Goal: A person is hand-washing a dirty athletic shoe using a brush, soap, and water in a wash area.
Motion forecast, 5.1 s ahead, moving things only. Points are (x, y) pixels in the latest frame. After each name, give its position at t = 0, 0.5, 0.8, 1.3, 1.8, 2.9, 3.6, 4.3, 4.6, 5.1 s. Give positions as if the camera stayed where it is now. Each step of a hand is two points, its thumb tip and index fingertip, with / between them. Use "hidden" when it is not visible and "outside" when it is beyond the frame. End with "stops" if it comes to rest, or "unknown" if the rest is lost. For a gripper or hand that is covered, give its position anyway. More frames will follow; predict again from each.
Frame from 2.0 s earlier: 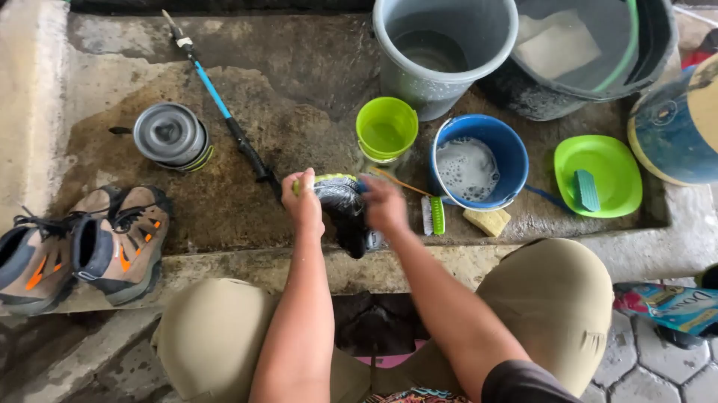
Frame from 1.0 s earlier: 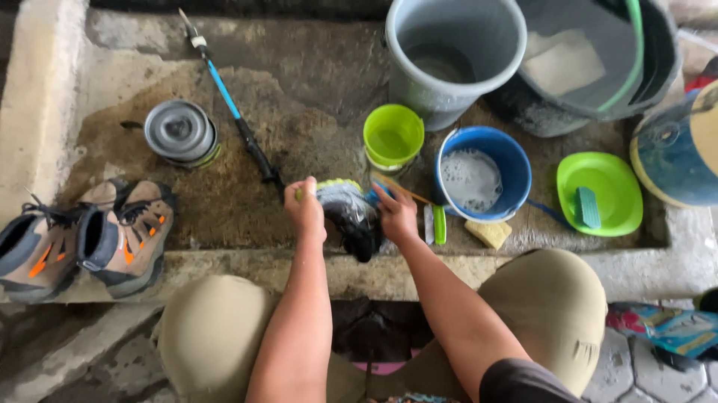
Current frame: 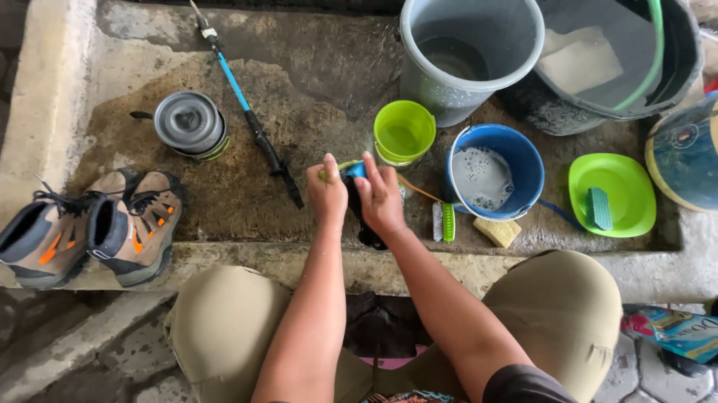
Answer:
black and gray athletic shoe with lime sole: (355, 201) (374, 198) (368, 195) (366, 188) (363, 195) (354, 204) (370, 188) (360, 190) (357, 201) (368, 198)
blue scrub brush: (358, 172) (396, 176) (492, 138) (434, 143) (358, 160) (369, 169) (389, 169) (371, 167) (358, 168) (393, 171)
left hand: (327, 155)/(329, 169) (363, 158)/(335, 164) (346, 148)/(330, 159) (333, 138)/(330, 158) (342, 140)/(336, 161) (343, 150)/(319, 148) (351, 146)/(355, 144) (340, 153)/(350, 151) (340, 157)/(349, 155) (345, 156)/(353, 154)
right hand: (360, 181)/(366, 156) (398, 162)/(398, 159) (482, 136)/(499, 132) (441, 131)/(444, 122) (353, 156)/(357, 136) (366, 173)/(375, 150) (390, 178)/(392, 154) (370, 175)/(371, 158) (355, 186)/(353, 162) (400, 172)/(398, 159)

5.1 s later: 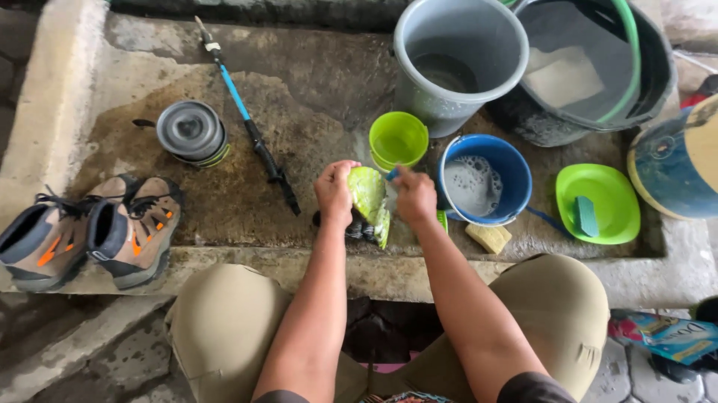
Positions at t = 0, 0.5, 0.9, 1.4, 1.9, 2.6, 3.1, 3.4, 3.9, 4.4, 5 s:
black and gray athletic shoe with lime sole: (367, 204) (362, 203) (352, 214) (344, 203) (351, 203) (350, 205) (363, 190) (361, 188) (360, 184) (375, 208) (360, 190)
blue scrub brush: (392, 179) (365, 175) (338, 170) (360, 198) (384, 203) (358, 206) (361, 193) (373, 177) (371, 179) (376, 135) (369, 185)
left hand: (346, 163)/(353, 161) (335, 166)/(331, 165) (325, 159)/(337, 169) (295, 168)/(323, 176) (302, 166)/(320, 177) (305, 165)/(328, 175) (327, 158)/(355, 167) (336, 154)/(363, 164) (336, 149)/(365, 161) (329, 155)/(366, 164) (341, 154)/(361, 167)
right hand: (398, 181)/(396, 168) (445, 181)/(451, 181) (367, 176)/(363, 161) (361, 209)/(352, 203) (383, 214)/(383, 198) (353, 218)/(346, 208) (351, 208)/(352, 188) (361, 190)/(363, 172) (361, 193)/(362, 174) (370, 143)/(375, 119) (361, 200)/(363, 180)

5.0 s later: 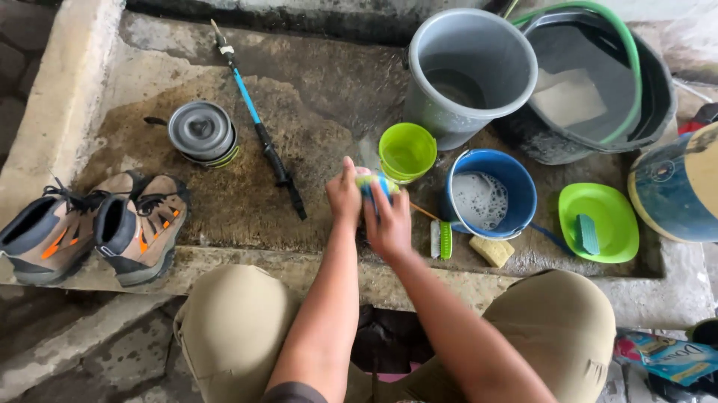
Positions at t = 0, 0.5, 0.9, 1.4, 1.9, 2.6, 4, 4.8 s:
black and gray athletic shoe with lime sole: (367, 194) (369, 201) (383, 215) (367, 204) (370, 204) (367, 206) (370, 210) (374, 212)
blue scrub brush: (377, 189) (391, 175) (378, 162) (382, 176) (393, 200) (381, 199) (398, 204) (405, 216)
left hand: (350, 157)/(368, 171) (354, 160)/(363, 169) (366, 163)/(366, 172) (362, 166)/(357, 171) (364, 170)/(358, 173) (347, 163)/(359, 170) (352, 173)/(348, 179) (351, 171)/(354, 177)
right hand: (368, 204)/(372, 184) (382, 180)/(389, 159) (370, 160)/(377, 153) (376, 180)/(382, 162) (387, 204)/(393, 189) (378, 209)/(379, 192) (397, 216)/(392, 201) (404, 223)/(403, 211)

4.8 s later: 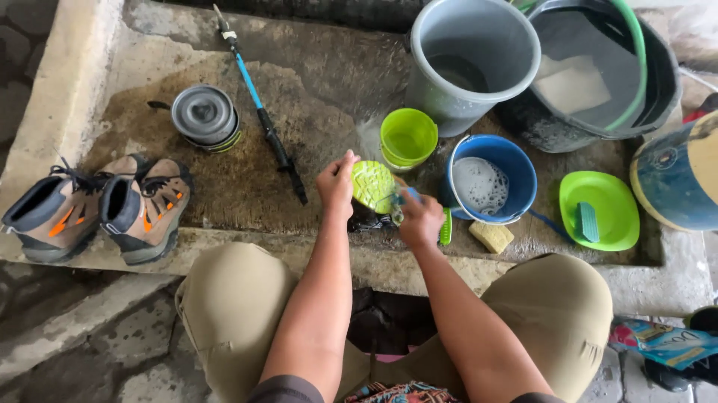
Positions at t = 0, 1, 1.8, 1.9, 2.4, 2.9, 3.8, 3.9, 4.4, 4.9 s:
black and gray athletic shoe with lime sole: (374, 193) (376, 192) (370, 193) (370, 191) (373, 190) (372, 192) (359, 170) (360, 168) (349, 178) (349, 170)
blue scrub brush: (405, 199) (399, 178) (388, 180) (390, 174) (366, 177) (389, 173) (475, 162) (473, 139) (344, 157) (362, 163)
left hand: (352, 151)/(354, 158) (357, 149)/(367, 156) (355, 157)/(364, 159) (355, 157)/(364, 160) (366, 160)/(378, 159) (358, 157)/(365, 162) (342, 129)/(342, 135) (331, 122)/(346, 132) (321, 129)/(349, 141) (311, 131)/(347, 141)
right hand: (404, 206)/(403, 194) (397, 189)/(397, 171) (389, 193)/(387, 176) (386, 186)/(385, 169) (362, 191)/(357, 174) (389, 180)/(394, 160) (482, 152)/(484, 147) (486, 127)/(481, 121) (337, 169)/(348, 138) (357, 178)/(361, 156)

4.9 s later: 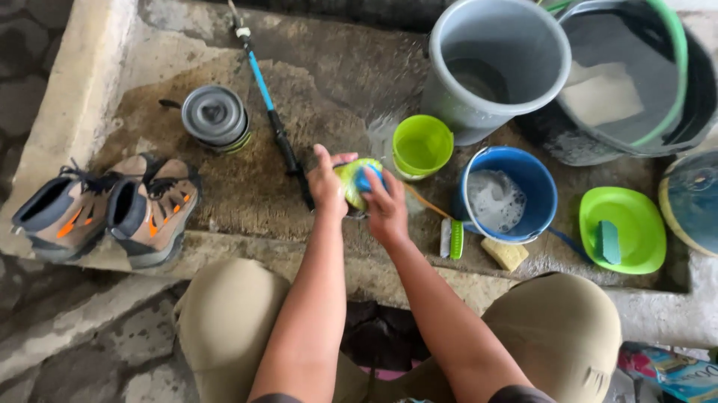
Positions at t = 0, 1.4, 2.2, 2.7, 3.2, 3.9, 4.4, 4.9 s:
black and gray athletic shoe with lime sole: (356, 186) (350, 188) (413, 163) (405, 153) (386, 189) (366, 167) (374, 164) (376, 177)
blue scrub brush: (369, 178) (393, 202) (535, 160) (527, 132) (425, 130) (435, 160) (453, 152) (435, 160)
left hand: (318, 145)/(354, 156) (349, 201)/(370, 162) (377, 224)/(353, 144) (391, 208)/(359, 142) (384, 229)/(376, 168) (360, 206)/(344, 146) (377, 215)/(342, 148) (389, 204)/(345, 160)
right hand: (364, 193)/(368, 172) (375, 202)/(386, 186) (522, 126)/(488, 110) (483, 124)/(503, 101) (413, 139)/(418, 112) (419, 169)/(430, 138) (424, 161)/(441, 130) (390, 171)/(417, 137)

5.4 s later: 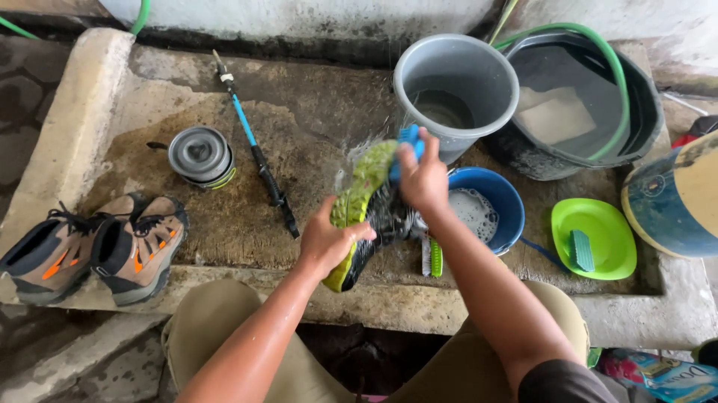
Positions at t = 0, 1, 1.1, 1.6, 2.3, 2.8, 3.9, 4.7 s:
black and gray athletic shoe with lime sole: (365, 213) (338, 192) (333, 182) (344, 161) (340, 161) (346, 181) (370, 205) (364, 192)
blue scrub brush: (407, 152) (397, 223) (392, 245) (389, 260) stops
green scrub brush with white bristles: (432, 256) (432, 256) (432, 256) (400, 247) (448, 226) (368, 157) (403, 150) (408, 158)
left hand: (367, 231)/(334, 200) (349, 212)/(309, 194) (338, 197)/(292, 190) (339, 177)/(318, 177) (344, 176)/(308, 168) (356, 193)/(323, 183) (388, 219)/(340, 196) (371, 217)/(326, 188)
right hand: (402, 148)/(418, 133) (393, 226)/(404, 217) (383, 233)/(404, 233) (389, 258)/(428, 233) (443, 216)/(457, 219) (379, 177)/(389, 141) (405, 156)/(428, 131) (413, 157)/(428, 130)

